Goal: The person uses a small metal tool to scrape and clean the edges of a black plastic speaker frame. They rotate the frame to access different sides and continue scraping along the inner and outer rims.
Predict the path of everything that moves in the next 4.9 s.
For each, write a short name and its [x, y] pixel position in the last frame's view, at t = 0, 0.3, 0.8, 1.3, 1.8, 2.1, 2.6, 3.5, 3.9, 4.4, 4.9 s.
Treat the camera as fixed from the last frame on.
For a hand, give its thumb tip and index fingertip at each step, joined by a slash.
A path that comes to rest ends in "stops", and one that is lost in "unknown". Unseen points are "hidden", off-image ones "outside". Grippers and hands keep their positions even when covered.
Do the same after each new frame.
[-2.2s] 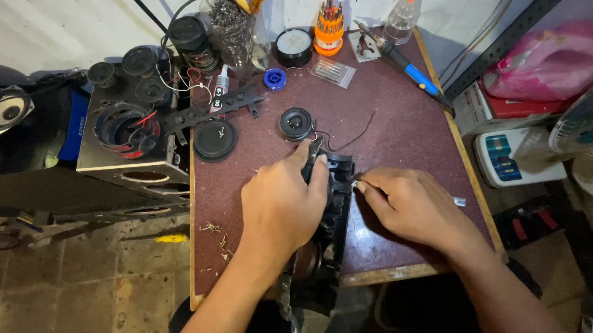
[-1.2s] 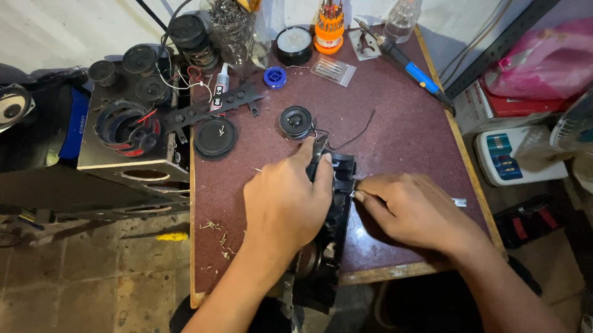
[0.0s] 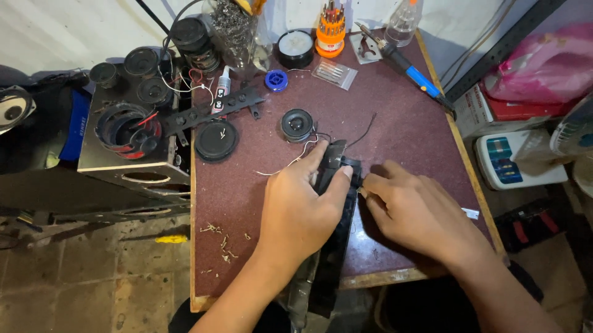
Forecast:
right hand: [369, 200]/[365, 198] [372, 197]/[371, 189] [370, 199]/[376, 198] [370, 200]/[377, 199] [370, 196]/[377, 193] [370, 199]/[376, 196] [369, 195]/[378, 194] [370, 198]/[377, 195] [371, 198]/[376, 196] [370, 201]/[375, 201] [369, 199]/[377, 195]

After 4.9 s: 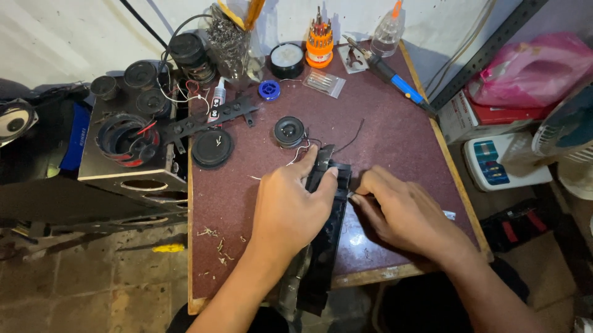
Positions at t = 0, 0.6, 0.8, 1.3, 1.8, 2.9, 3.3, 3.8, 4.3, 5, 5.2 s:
black plastic speaker frame: [321, 237] [319, 237] [318, 236] [316, 234] [307, 229] [304, 227] [302, 224] [303, 217] [300, 220] [302, 224] [302, 225]
slim metal utility knife: [353, 194] [352, 195] [352, 198] [356, 188] [362, 197] [396, 189] [398, 196] [374, 176] [352, 182] [346, 183] [346, 181]
left hand: [328, 176]/[315, 152] [329, 175]/[314, 152] [328, 175]/[315, 151] [326, 175]/[313, 152] [317, 167]/[311, 152] [315, 162]/[311, 146] [311, 158]/[312, 145] [305, 155]/[303, 141] [310, 161]/[303, 143] [315, 168]/[302, 145] [315, 168]/[303, 145]
right hand: [358, 200]/[365, 196] [358, 202]/[364, 199] [356, 203]/[362, 197] [361, 193]/[367, 187] [351, 203]/[349, 198] [378, 195]/[376, 186] [377, 224]/[393, 208] [376, 178]/[362, 172] [353, 185]/[351, 184] [345, 187]/[349, 186] [346, 188]/[356, 195]

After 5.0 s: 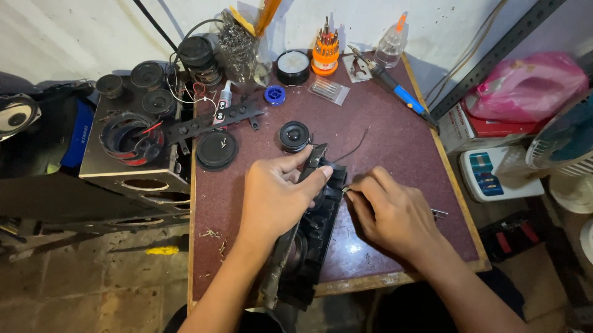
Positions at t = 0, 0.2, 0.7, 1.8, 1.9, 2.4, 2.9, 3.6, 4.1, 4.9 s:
left hand: [321, 173]/[308, 149] [320, 173]/[309, 150] [326, 172]/[313, 149] [324, 173]/[311, 149] [324, 172]/[313, 149] [305, 163]/[302, 147] stops

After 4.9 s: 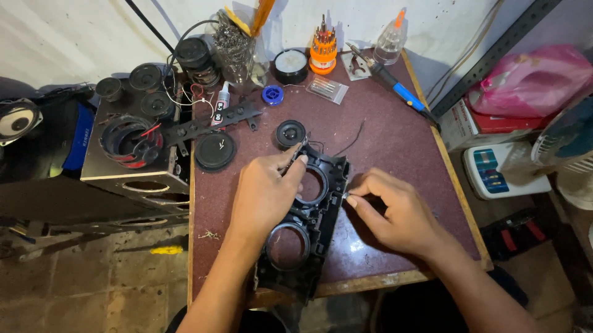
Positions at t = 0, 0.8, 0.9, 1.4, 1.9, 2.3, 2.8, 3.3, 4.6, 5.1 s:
slim metal utility knife: [348, 196] [348, 194] [345, 201] [343, 202] [343, 207] [348, 194] [344, 204] [343, 202] [342, 210] [343, 211]
right hand: [351, 196]/[352, 196] [349, 195]/[350, 194] [347, 202]/[347, 199] [347, 203]/[347, 202] [347, 207]/[347, 206] [349, 198]/[349, 194] [346, 205]/[346, 202] [348, 202]/[346, 200] [344, 211]/[345, 211] [346, 215]/[346, 210]

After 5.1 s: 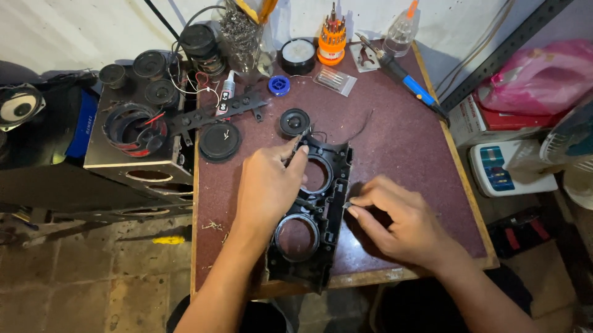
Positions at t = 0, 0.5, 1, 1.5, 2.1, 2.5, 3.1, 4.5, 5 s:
black plastic speaker frame: [308, 211] [308, 209] [308, 209] [310, 213] [311, 218] [312, 219] [314, 222] [307, 217] [302, 217]
slim metal utility knife: [349, 205] [348, 205] [346, 219] [359, 192] [342, 197] [344, 201] [344, 219] [356, 211] [376, 182]
left hand: [306, 150]/[304, 143] [304, 149]/[310, 141] [303, 148]/[308, 138] [311, 154]/[306, 140] [321, 161]/[307, 136] [324, 160]/[309, 137] [325, 163]/[311, 138] [313, 154]/[308, 138] [309, 161]/[294, 137]
right hand: [352, 209]/[352, 204] [352, 212]/[355, 208] [348, 223]/[352, 223] [362, 195]/[362, 190] [346, 202]/[350, 200] [349, 205]/[354, 207] [347, 220]/[354, 225] [360, 213]/[358, 214] [383, 184]/[379, 180]

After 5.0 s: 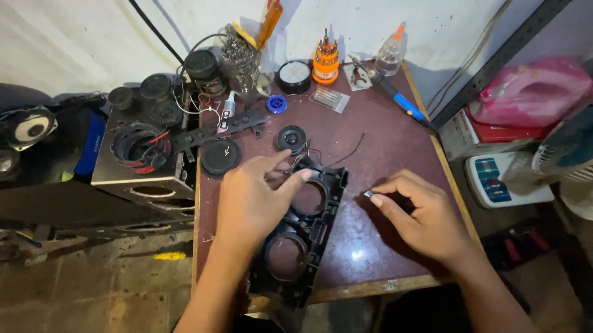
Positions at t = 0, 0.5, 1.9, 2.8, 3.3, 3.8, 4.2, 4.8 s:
black plastic speaker frame: [298, 229] [307, 230] [308, 230] [293, 226] [292, 225] [296, 226] [313, 228] [360, 150]
slim metal utility knife: [370, 194] [372, 184] [406, 211] [452, 224] stops
left hand: [304, 176]/[290, 153] [342, 210]/[335, 192] [348, 195]/[351, 192] [354, 211]/[355, 212] [358, 215]/[357, 219] [360, 207]/[360, 209] [298, 175]/[303, 190] [268, 193]/[292, 146]
right hand: [376, 197]/[372, 192] [377, 186]/[375, 180] [358, 199]/[363, 193] [368, 195]/[361, 184] [372, 199]/[360, 187] [370, 200]/[366, 189] [382, 209]/[379, 199] [450, 167]/[459, 167]

